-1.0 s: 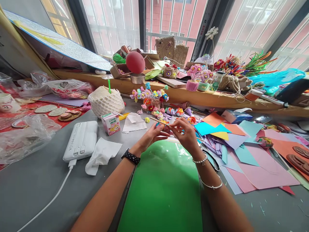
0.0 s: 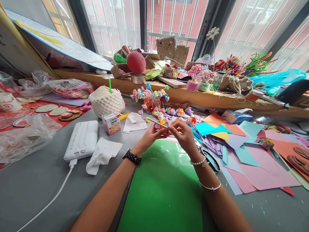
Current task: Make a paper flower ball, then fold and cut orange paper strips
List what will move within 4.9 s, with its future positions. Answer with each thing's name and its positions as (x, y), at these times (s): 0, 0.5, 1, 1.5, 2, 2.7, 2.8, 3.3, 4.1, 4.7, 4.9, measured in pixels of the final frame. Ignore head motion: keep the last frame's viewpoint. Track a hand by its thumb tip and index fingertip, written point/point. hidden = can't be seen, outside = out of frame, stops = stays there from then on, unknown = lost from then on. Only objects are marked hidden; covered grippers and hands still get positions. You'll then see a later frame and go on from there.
thin wooden stick: (160, 124) (161, 127) (162, 132) (163, 131) (159, 131) (158, 128) (159, 126) (164, 122) (169, 120) (174, 117) (174, 117)
left hand: (167, 129)/(165, 127) (168, 132)/(165, 124) (169, 136)/(167, 120) (169, 136)/(165, 123) (169, 135)/(167, 124) (168, 133)/(164, 126) (169, 133)/(164, 128) (168, 132)/(165, 127) (168, 134)/(162, 121) (167, 133)/(163, 118) (168, 134)/(165, 117)
right hand: (168, 128)/(170, 132) (168, 131)/(171, 133) (167, 137)/(171, 132) (168, 135)/(175, 139) (166, 132)/(176, 134) (165, 130)/(175, 135) (167, 128)/(174, 136) (167, 131)/(173, 135) (169, 134)/(169, 124) (170, 133)/(172, 125) (170, 132)/(173, 127)

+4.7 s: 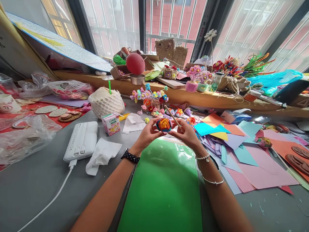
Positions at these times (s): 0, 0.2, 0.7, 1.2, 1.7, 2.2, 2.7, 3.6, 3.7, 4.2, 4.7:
multicolored paper flower ball: (164, 125) (164, 126) (166, 128) (167, 130) (167, 130) (167, 130) (166, 128) (162, 135) (165, 132) stops
thin wooden stick: (173, 118) (172, 117) (177, 120) (183, 119) (186, 122) (186, 122) (185, 119) (172, 124) (176, 121) (171, 122) (170, 124)
left hand: (166, 134)/(162, 118) (167, 135)/(164, 117) (166, 137)/(165, 121) (164, 137)/(166, 121) (164, 138)/(166, 122) (164, 137)/(165, 122) (162, 132)/(165, 125) (163, 126)/(162, 134) (162, 126)/(160, 127) (165, 131)/(164, 130) (165, 131)/(165, 131)
right hand: (169, 133)/(171, 125) (169, 132)/(172, 128) (171, 135)/(174, 124) (171, 134)/(170, 125) (172, 133)/(171, 127) (173, 133)/(172, 128) (171, 132)/(172, 131) (167, 131)/(168, 132) (169, 129)/(171, 130) (168, 130)/(169, 131) (166, 130)/(167, 133)

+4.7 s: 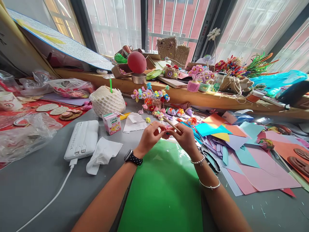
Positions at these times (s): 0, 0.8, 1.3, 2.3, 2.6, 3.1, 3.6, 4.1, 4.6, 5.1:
multicolored paper flower ball: (166, 133) (168, 143) (169, 147) (168, 149) (169, 149) (168, 150) (167, 150) (167, 148) (167, 147) (168, 145)
thin wooden stick: (171, 124) (173, 121) (175, 121) (170, 126) (172, 124) (170, 125) (167, 125) (164, 127) stops
left hand: (166, 131)/(166, 131) (168, 134)/(167, 134) (168, 137)/(167, 137) (168, 140)/(167, 139) (168, 140)/(167, 139) (168, 140)/(166, 139) (169, 140)/(165, 139) (168, 139)/(164, 139) (167, 140)/(166, 139) (167, 138)/(167, 138)
right hand: (168, 130)/(169, 132) (169, 133)/(170, 136) (169, 135)/(170, 137) (169, 139)/(169, 140) (170, 139)/(169, 140) (168, 139)/(169, 140) (167, 139)/(169, 140) (168, 138)/(169, 139) (169, 138)/(169, 139) (168, 136)/(169, 137)

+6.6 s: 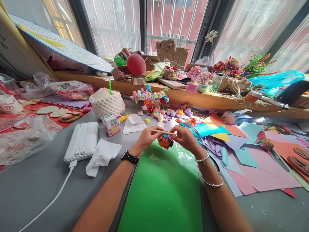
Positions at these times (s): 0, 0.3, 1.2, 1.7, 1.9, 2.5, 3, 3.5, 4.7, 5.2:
multicolored paper flower ball: (166, 140) (165, 134) (160, 131) (159, 132) (159, 132) (157, 134) (158, 135) (157, 140) (163, 127) (164, 129)
thin wooden stick: (164, 132) (171, 124) (160, 134) (165, 127) (167, 125) (162, 128) (173, 122) (168, 125) (176, 118) (176, 122)
left hand: (164, 132)/(165, 132) (166, 131)/(167, 127) (163, 127)/(162, 125) (162, 128)/(161, 125) (163, 128)/(162, 125) (157, 123)/(158, 127) (161, 124)/(158, 128) (159, 123)/(164, 138) (167, 133)/(164, 123) (168, 136)/(165, 125)
right hand: (171, 135)/(170, 135) (172, 128)/(172, 129) (171, 136)/(162, 124) (170, 135)/(161, 123) (170, 134)/(161, 126) (168, 137)/(163, 140) (168, 134)/(162, 131) (164, 139)/(166, 138) (168, 131)/(170, 132) (169, 133)/(172, 134)

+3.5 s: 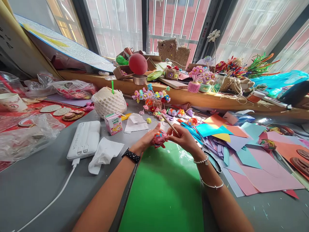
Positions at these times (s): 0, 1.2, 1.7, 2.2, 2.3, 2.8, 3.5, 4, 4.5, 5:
multicolored paper flower ball: (159, 139) (165, 126) (165, 128) (164, 128) (164, 128) (164, 131) (162, 126) (162, 127) (164, 129) (162, 131)
thin wooden stick: (170, 125) (177, 118) (177, 122) (173, 120) (172, 120) (167, 131) (168, 125) (175, 119) (167, 119) (169, 120)
left hand: (161, 123)/(166, 138) (168, 133)/(165, 123) (170, 136)/(166, 125) (169, 134)/(166, 123) (169, 135)/(166, 124) (170, 140)/(169, 126) (167, 133)/(163, 120) (170, 134)/(162, 121) (171, 137)/(167, 125) (168, 141)/(165, 125)
right hand: (165, 138)/(168, 137) (169, 130)/(172, 131) (171, 133)/(173, 134) (170, 133)/(171, 133) (169, 133)/(170, 133) (170, 137)/(171, 137) (168, 132)/(170, 134) (170, 128)/(170, 132) (168, 129)/(170, 135) (166, 131)/(167, 132)

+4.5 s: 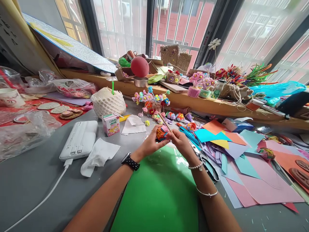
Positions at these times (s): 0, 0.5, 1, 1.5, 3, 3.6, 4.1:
multicolored paper flower ball: (163, 133) (160, 135) (126, 104) (165, 133) (166, 137) (192, 130) (214, 131)
thin wooden stick: (166, 123) (168, 124) (178, 116) (184, 138) stops
left hand: (170, 141)/(165, 129) (166, 146)/(164, 129) (137, 114)/(120, 98) (162, 144)/(161, 134) (164, 142)/(162, 135) (164, 141)/(163, 140) (163, 141)/(163, 141)
right hand: (167, 133)/(168, 140) (165, 135)/(166, 136) (181, 126)/(178, 126) (174, 138)/(173, 127) (160, 146)/(161, 132) (187, 136)/(189, 128) (209, 132)/(216, 128)

